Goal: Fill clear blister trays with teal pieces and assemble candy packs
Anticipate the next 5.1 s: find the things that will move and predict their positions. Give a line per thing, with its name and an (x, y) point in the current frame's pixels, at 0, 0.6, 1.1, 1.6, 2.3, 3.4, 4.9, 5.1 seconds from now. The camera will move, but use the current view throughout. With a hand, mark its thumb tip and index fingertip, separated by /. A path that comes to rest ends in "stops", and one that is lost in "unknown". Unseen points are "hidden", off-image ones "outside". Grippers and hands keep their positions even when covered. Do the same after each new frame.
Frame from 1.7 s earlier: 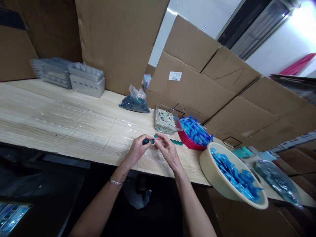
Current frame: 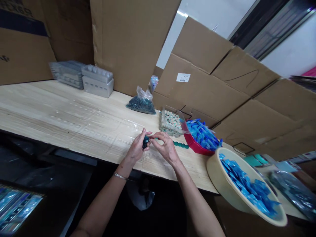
handful of teal pieces: (146, 142) (146, 143) (149, 139) (149, 139) (153, 142) (151, 141) (141, 139) (141, 138)
left hand: (145, 130)/(152, 133) (145, 130)/(152, 134) (157, 139)/(157, 139) (156, 139)/(158, 139) (156, 142)/(158, 140) (157, 141)/(157, 139) (143, 128)/(147, 130) (136, 126)/(148, 131)
right hand: (153, 140)/(151, 138) (150, 144)/(146, 140) (160, 137)/(160, 135) (162, 138)/(160, 136) (160, 142)/(158, 139) (162, 143)/(159, 142) (152, 135)/(152, 135) (151, 134)/(150, 133)

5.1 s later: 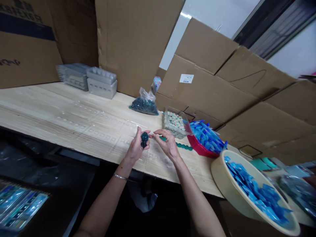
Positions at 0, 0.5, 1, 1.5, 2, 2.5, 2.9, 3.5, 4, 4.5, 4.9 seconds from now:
handful of teal pieces: (144, 139) (149, 144) (148, 139) (146, 139) (143, 137) (135, 134) (139, 138) (139, 135) (144, 137) (139, 135) (136, 134)
left hand: (138, 128)/(150, 132) (151, 133)/(155, 132) (153, 138)/(155, 135) (151, 137)/(153, 135) (150, 136)/(149, 136) (143, 130)/(143, 132) (141, 129)/(143, 130) (147, 133)/(147, 131) (150, 136)/(151, 134) (146, 133)/(146, 130) (144, 132)/(144, 131)

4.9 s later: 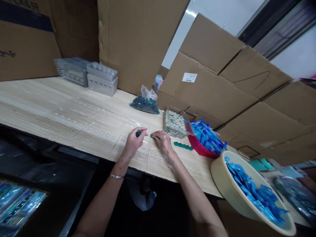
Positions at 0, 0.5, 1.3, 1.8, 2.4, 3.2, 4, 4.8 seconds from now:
handful of teal pieces: (138, 133) (140, 137) (148, 138) (141, 137) (135, 140) (121, 134) stops
small teal piece: hidden hidden (160, 136) (153, 135) (145, 132) (145, 127) stops
left hand: (147, 131)/(146, 130) (140, 127)/(146, 127) (161, 138)/(157, 133) (151, 138)/(149, 135) (143, 133)/(143, 131) (129, 124)/(129, 123) stops
right hand: (152, 136)/(151, 136) (150, 134)/(147, 133) (162, 139)/(161, 133) (155, 141)/(154, 133) (143, 136)/(143, 131) (144, 128)/(144, 128) (147, 126)/(146, 126) (146, 127)/(146, 125)

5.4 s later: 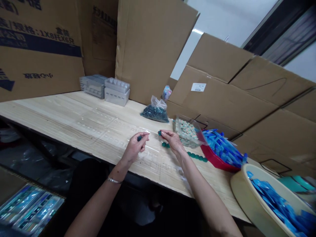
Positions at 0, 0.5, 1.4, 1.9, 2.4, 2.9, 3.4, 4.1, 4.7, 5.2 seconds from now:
handful of teal pieces: (140, 138) (144, 141) (135, 136) (136, 136) (140, 142) (139, 142) (138, 138) (139, 139) (145, 142) (149, 143)
small teal piece: (160, 133) (153, 138) (156, 134) (156, 136) hidden hidden hidden hidden hidden (158, 135)
small teal piece: hidden hidden hidden hidden hidden (146, 133) (148, 135) (149, 135) (152, 139) (154, 140)
left hand: (149, 136)/(149, 134) (152, 139)/(153, 136) (145, 133)/(146, 133) (146, 134)/(146, 134) (139, 130)/(146, 132) (144, 133)/(147, 133) (146, 134)/(149, 133) (149, 136)/(149, 135) (154, 142)/(154, 141) (158, 144)/(156, 143)
right hand: (161, 133)/(160, 131) (156, 138)/(155, 135) (157, 135)/(155, 134) (156, 135)/(155, 135) (148, 136)/(145, 135) (148, 135)/(147, 131) (152, 137)/(151, 131) (151, 137)/(153, 132) (156, 138)/(156, 138) (161, 140)/(158, 141)

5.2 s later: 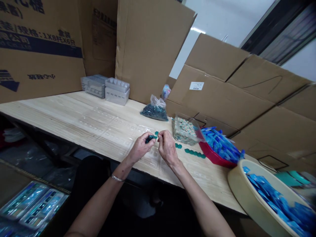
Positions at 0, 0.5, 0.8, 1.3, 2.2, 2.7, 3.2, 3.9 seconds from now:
handful of teal pieces: (148, 140) (149, 141) (152, 143) (153, 144) (156, 146) (156, 145) (155, 145) (154, 154)
small teal piece: (153, 137) (155, 138) (159, 141) (163, 142) (166, 144) stops
left hand: (157, 140)/(155, 139) (158, 141)/(158, 140) (160, 144)/(162, 141) (163, 144)/(162, 145) stops
right hand: (160, 136)/(157, 138) (168, 137)/(166, 134) (165, 141)/(163, 141) (172, 141)/(170, 139) (168, 146)/(168, 145) (169, 145)/(169, 144) (170, 144)/(168, 145) (173, 143)/(170, 144)

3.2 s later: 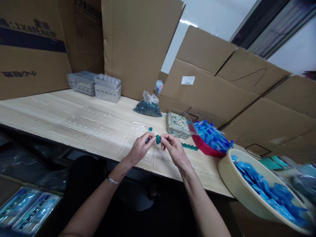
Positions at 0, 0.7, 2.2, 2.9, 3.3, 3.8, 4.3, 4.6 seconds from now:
handful of teal pieces: (147, 141) (146, 150) (146, 151) (159, 157) (167, 161) (191, 176) (198, 188) (196, 189)
small teal piece: (158, 139) (159, 139) (157, 141) (169, 144) (182, 149) (205, 162) (208, 171) (206, 179)
left hand: (155, 139)/(155, 140) (155, 139)/(156, 141) (154, 140)/(151, 143) (170, 149)/(170, 146) (180, 152)/(177, 155) (204, 166)/(200, 168) (211, 173)/(205, 176) (207, 180)/(198, 178)
right hand: (161, 138)/(160, 139) (164, 138)/(162, 139) (185, 144)/(184, 142) (173, 146)/(172, 142) (187, 154)/(186, 149) (209, 167)/(204, 158) (212, 175)/(210, 163) (210, 183)/(206, 174)

